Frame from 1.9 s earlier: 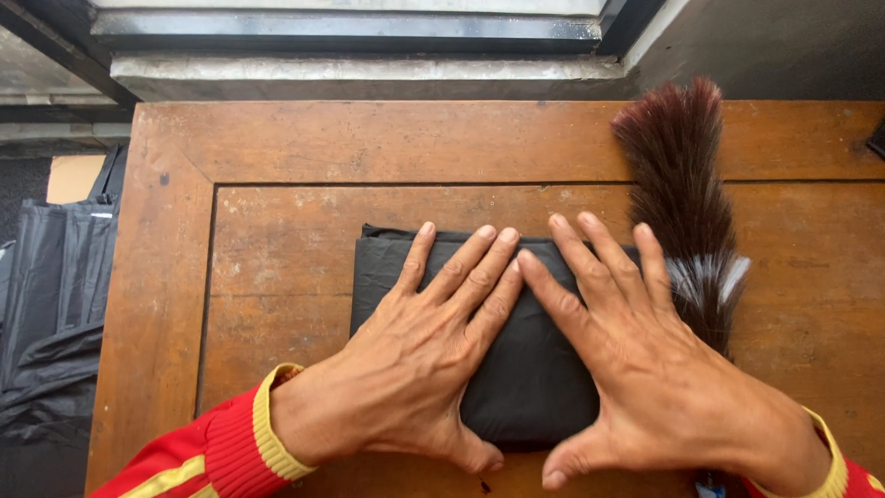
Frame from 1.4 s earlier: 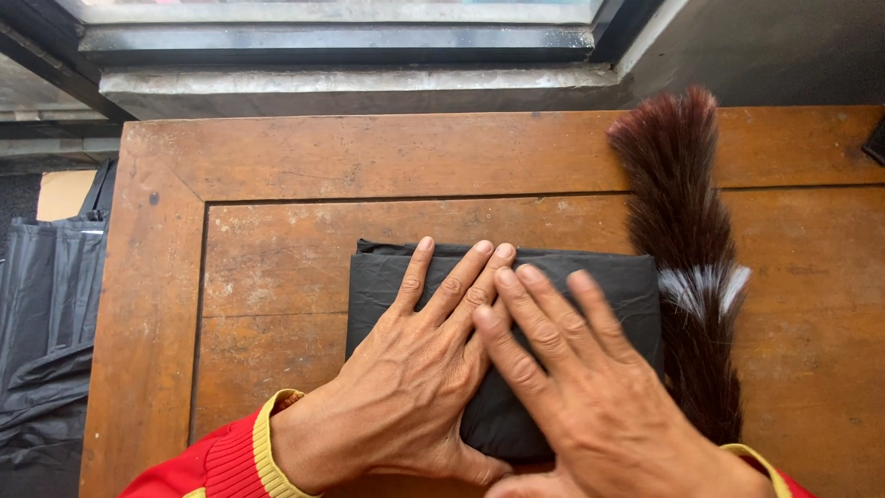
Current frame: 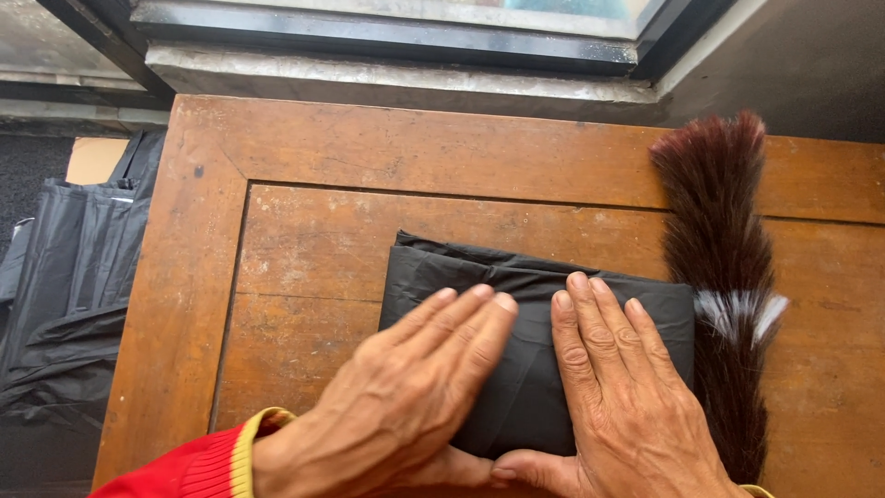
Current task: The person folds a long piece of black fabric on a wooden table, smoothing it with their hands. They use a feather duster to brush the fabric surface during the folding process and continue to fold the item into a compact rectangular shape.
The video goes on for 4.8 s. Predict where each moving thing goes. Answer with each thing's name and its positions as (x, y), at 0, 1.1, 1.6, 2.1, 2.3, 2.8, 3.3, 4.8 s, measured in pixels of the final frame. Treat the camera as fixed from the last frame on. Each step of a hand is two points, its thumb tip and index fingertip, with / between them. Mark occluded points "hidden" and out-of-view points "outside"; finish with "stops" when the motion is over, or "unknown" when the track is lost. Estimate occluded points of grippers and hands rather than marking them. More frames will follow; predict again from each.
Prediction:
folded black fabric: (532, 356) (545, 367) (542, 365) (537, 371) (541, 365) (540, 365) (539, 366) (554, 379)
left hand: (517, 475)/(507, 309) (556, 440)/(537, 284) (523, 453)/(490, 265) (521, 453)/(491, 264) (513, 458)/(487, 260) (498, 486)/(524, 300) (478, 491)/(491, 281) outside/(617, 377)
right hand: (494, 470)/(560, 303) (491, 478)/(545, 294) (525, 465)/(596, 282) (487, 487)/(526, 307) (540, 477)/(579, 284) (541, 482)/(584, 283) (539, 495)/(585, 284) (581, 412)/(651, 281)

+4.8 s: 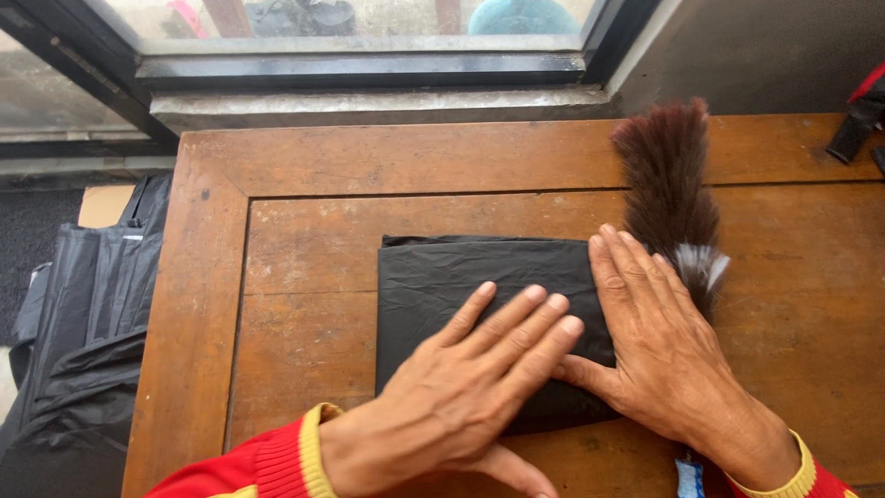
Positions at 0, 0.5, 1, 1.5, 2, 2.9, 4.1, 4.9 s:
left hand: outside/(565, 316) (475, 414)/(430, 243) (516, 385)/(509, 291) (478, 426)/(444, 244) (487, 438)/(477, 258) (538, 460)/(538, 278) (484, 432)/(472, 246) (477, 426)/(507, 273)
right hand: (551, 365)/(596, 242) (548, 369)/(595, 237) (501, 396)/(526, 266) (537, 405)/(582, 243) (514, 442)/(531, 265) (523, 437)/(521, 276) (546, 437)/(562, 250) (522, 415)/(512, 284)

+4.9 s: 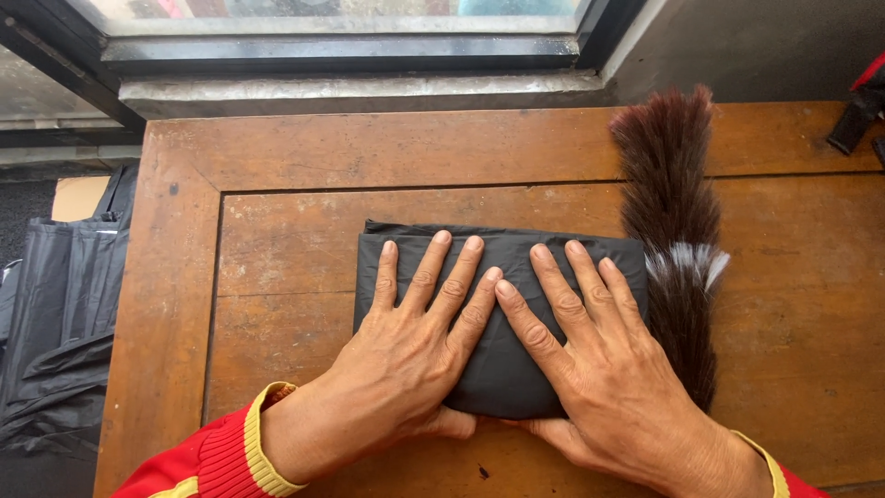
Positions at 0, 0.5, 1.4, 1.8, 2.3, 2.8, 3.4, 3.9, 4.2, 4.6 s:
left hand: (465, 431)/(495, 274) (475, 442)/(480, 261) (523, 443)/(528, 295) (530, 428)/(534, 303) (497, 367)/(534, 299) (528, 425)/(529, 296) (516, 410)/(528, 317) (538, 353)/(527, 334) (523, 452)/(575, 329) (553, 454)/(603, 353)
right hand: (511, 421)/(500, 287) (516, 440)/(530, 271) (503, 430)/(507, 289) (516, 430)/(535, 267) (533, 412)/(562, 264) (537, 435)/(581, 241) (514, 440)/(539, 268) (504, 459)/(536, 268) (527, 444)/(575, 254) (658, 352)/(686, 255)

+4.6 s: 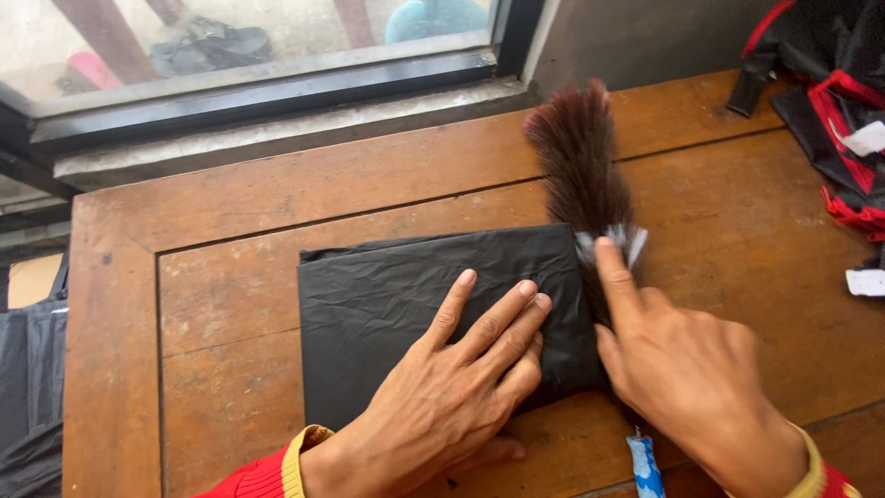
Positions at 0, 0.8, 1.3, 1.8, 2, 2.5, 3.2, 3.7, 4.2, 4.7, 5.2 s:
brown feather duster with blue handle: (606, 242) (610, 221) (592, 210) (417, 326) (430, 254) (465, 205) (426, 268) (475, 294) (498, 348) (472, 261) (460, 241)
left hand: (510, 450)/(535, 344) (535, 365)/(552, 341) (538, 393)/(577, 364) (502, 388)/(549, 357) (506, 393)/(557, 350) (509, 389)/(557, 348) (507, 383)/(553, 350) (505, 411)/(551, 367) (502, 424)/(522, 405) (511, 436)/(543, 396) (537, 453)/(562, 415)
right hand: (596, 333)/(604, 237) (606, 300)/(610, 227) (600, 285)/(602, 224) (523, 320)/(444, 311) (526, 259)/(446, 241) (539, 222)/(480, 202) (509, 261)/(444, 248) (556, 297)/(491, 296) (561, 310)/(502, 315) (549, 281)/(485, 269) (537, 291)/(499, 233)

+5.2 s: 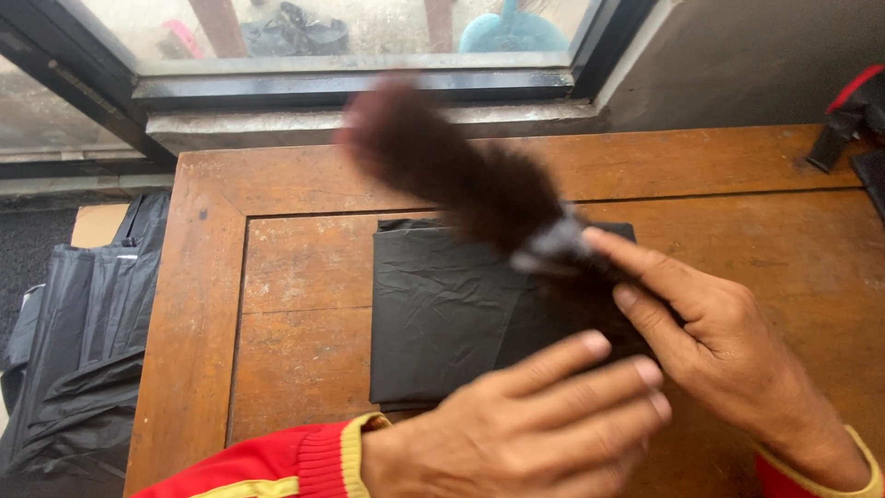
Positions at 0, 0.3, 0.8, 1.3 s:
brown feather duster with blue handle: (550, 245) (591, 293) (662, 286) (695, 272)
left hand: (624, 452)/(650, 421) (573, 388)/(533, 270) (578, 428)/(546, 275) (567, 407)/(554, 282)
right hand: (623, 302)/(592, 242) (611, 379)/(612, 301) (669, 364)/(663, 292) (680, 343)/(689, 296)

